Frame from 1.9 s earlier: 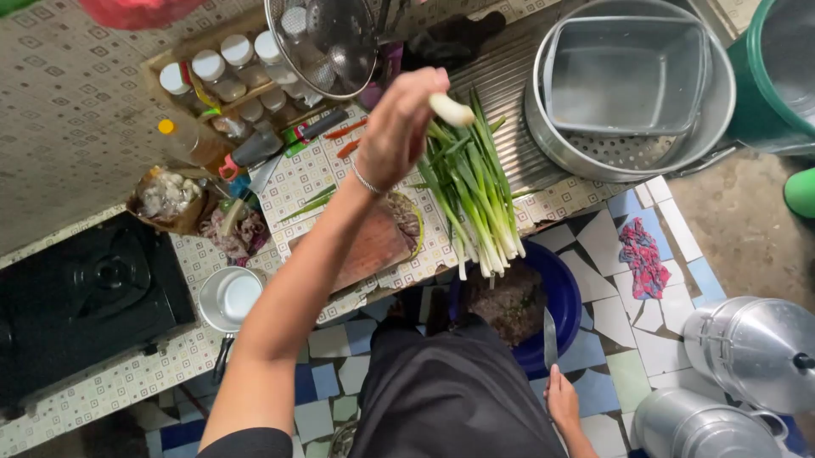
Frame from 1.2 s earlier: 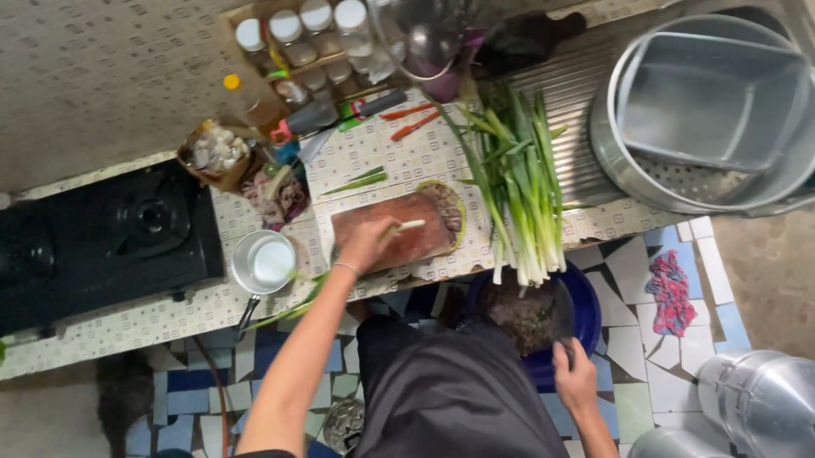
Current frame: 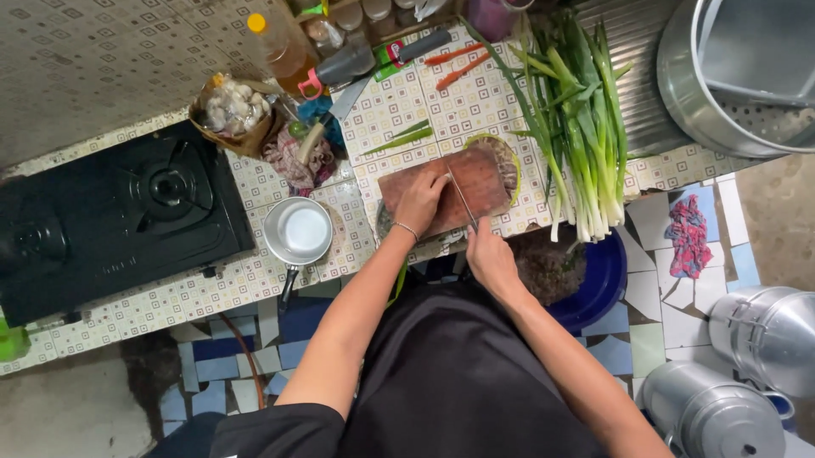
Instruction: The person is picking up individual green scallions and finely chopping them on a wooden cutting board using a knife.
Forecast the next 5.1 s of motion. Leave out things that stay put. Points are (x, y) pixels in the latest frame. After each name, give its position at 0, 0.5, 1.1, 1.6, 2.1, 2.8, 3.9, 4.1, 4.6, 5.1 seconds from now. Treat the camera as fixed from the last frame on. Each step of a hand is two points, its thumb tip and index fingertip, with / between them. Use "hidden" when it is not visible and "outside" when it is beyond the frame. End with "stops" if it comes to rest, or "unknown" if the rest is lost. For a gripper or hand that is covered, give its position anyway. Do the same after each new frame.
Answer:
kitchen knife with dark handle: (465, 205) (466, 214) (473, 224) (468, 221) (465, 216) (470, 223) (499, 218) stops
left hand: (440, 186)/(446, 181) (441, 190)/(445, 185) (442, 191)/(444, 183) (439, 191)/(444, 182) (443, 191)/(443, 184) (444, 189)/(445, 183) (426, 148)/(432, 147) (427, 151)/(434, 146) (479, 172)/(482, 168) (454, 171)/(458, 161)
right hand: (468, 229)/(477, 233) (469, 238)/(478, 241) (478, 255)/(487, 259) (474, 245)/(485, 248) (467, 237)/(478, 239) (477, 251)/(489, 255) (505, 245)/(504, 267) (506, 244)/(504, 266) (508, 245)/(507, 266) (507, 245)/(513, 268)

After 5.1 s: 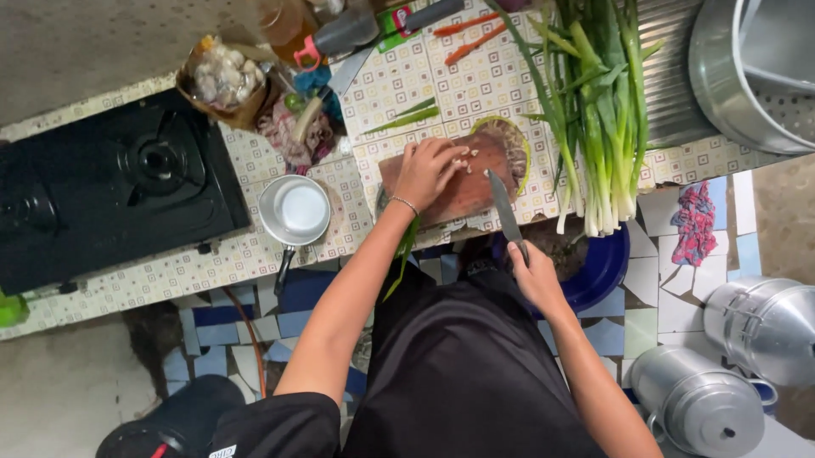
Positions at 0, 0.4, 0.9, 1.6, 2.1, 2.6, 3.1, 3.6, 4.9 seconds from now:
green scallion stalk: (414, 224) (408, 236) (392, 225) (415, 247) (409, 244) (407, 245) (401, 248) stops
kitchen knife with dark handle: (506, 214) (496, 211) (476, 206) (468, 218) (465, 212) (466, 218) (461, 221) (475, 234) (470, 231)
left hand: (458, 163)/(463, 152) (440, 184)/(444, 174) (428, 186)/(435, 179) (440, 189)/(435, 191) (443, 186)/(447, 182) (441, 188)/(446, 180) (436, 191)/(439, 186) stops
right hand: (510, 246)/(514, 268) (499, 243)/(505, 248) (481, 238)/(484, 245) (472, 249)/(483, 245) (471, 237)/(484, 228) (470, 249)/(484, 244) (466, 251)/(477, 246) (486, 266)/(497, 267) (482, 266)/(494, 263)

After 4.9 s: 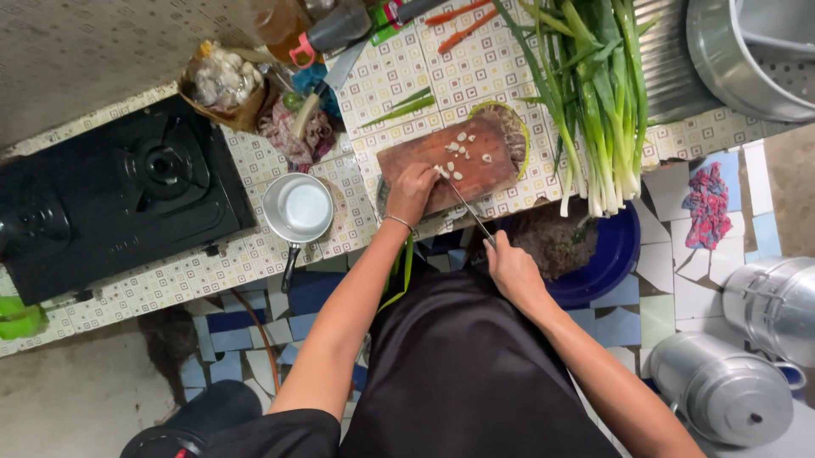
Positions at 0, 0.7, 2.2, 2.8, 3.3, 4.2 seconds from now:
green scallion stalk: (405, 237) (402, 236) (399, 226) (398, 226) (394, 225) (371, 229)
right hand: (485, 245)/(498, 243) (469, 226)/(482, 217) (466, 223)/(479, 215) (467, 226)/(479, 221) (467, 232)/(481, 226) (466, 238)/(478, 232)

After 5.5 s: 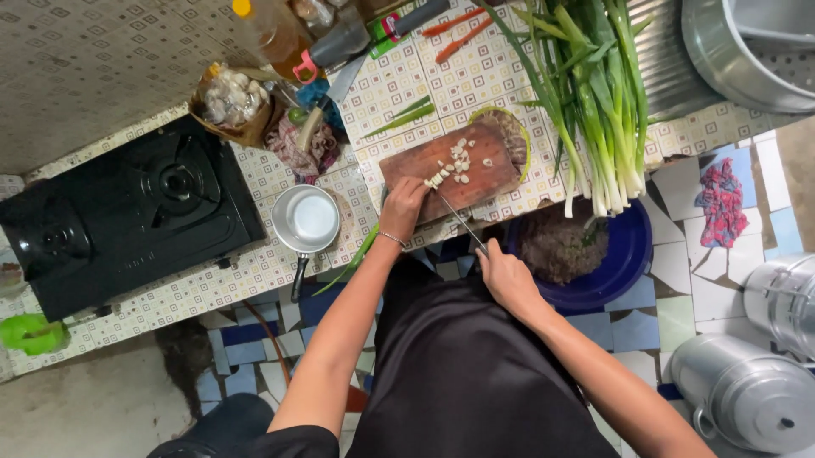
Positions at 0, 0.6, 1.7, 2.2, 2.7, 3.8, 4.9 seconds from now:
green scallion stalk: (371, 237) (380, 224) (385, 218) stops
kitchen knife with dark handle: (462, 223) (471, 197) (472, 209) (472, 212) (476, 216) (472, 219) (466, 220)
left hand: (428, 190)/(427, 188) (439, 187)/(445, 182) (446, 184)/(452, 178) (444, 184)/(450, 179) (445, 181)/(449, 179) (442, 182)/(443, 182) (439, 182)/(440, 181)
right hand: (478, 255)/(491, 251) (475, 226)/(485, 226) (479, 237)/(492, 237) (481, 248)/(493, 244) (484, 250)/(498, 248) (482, 256)/(495, 257) (476, 254)/(489, 252)

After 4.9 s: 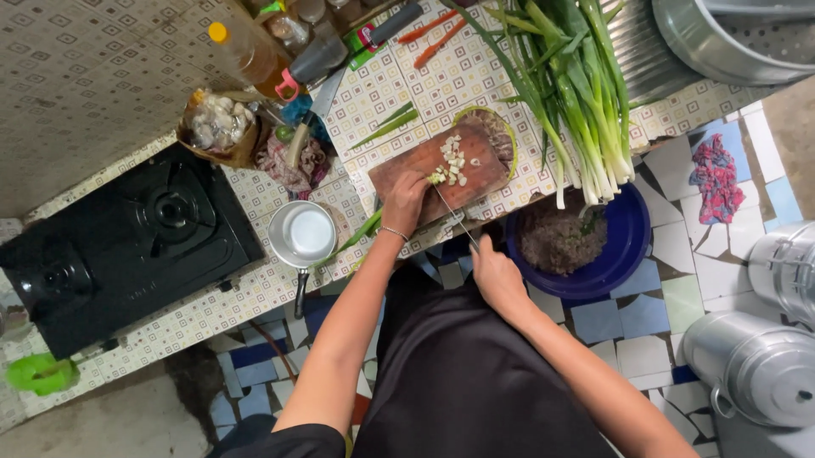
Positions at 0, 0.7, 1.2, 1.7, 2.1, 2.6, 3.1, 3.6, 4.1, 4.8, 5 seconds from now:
right hand: (470, 252)/(483, 249) (475, 258)/(489, 252) (471, 255)/(483, 247) (458, 245)/(473, 236) (453, 239)/(467, 228) (458, 247)/(472, 236) (449, 236)/(464, 223) (466, 243)/(477, 227) (459, 233)/(471, 226) (460, 244)/(474, 232) (466, 254)/(478, 247)

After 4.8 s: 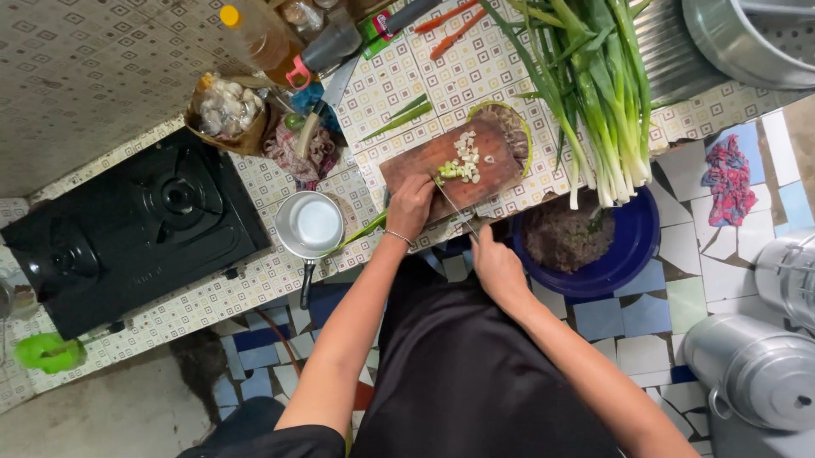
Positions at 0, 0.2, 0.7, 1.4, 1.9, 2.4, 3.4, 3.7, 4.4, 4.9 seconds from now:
kitchen knife with dark handle: (460, 214) (464, 218) (468, 222) (472, 225) (466, 223) (456, 219) (455, 222) (454, 219) (447, 218) (453, 220)
left hand: (432, 187)/(433, 185) (430, 189)/(433, 185) (434, 187)/(431, 187) (427, 191)/(430, 187) (426, 190)/(427, 190) (424, 192)/(427, 190) (426, 191)/(426, 191) (423, 194)/(424, 192) stops
right hand: (471, 244)/(487, 232) (478, 254)/(490, 247) (484, 257)/(497, 250) (486, 257)/(497, 248) (484, 255)/(494, 245) (464, 244)/(477, 236) (473, 256)/(484, 244) (466, 247)/(479, 241) (458, 243)/(469, 232) (462, 249)/(474, 242)

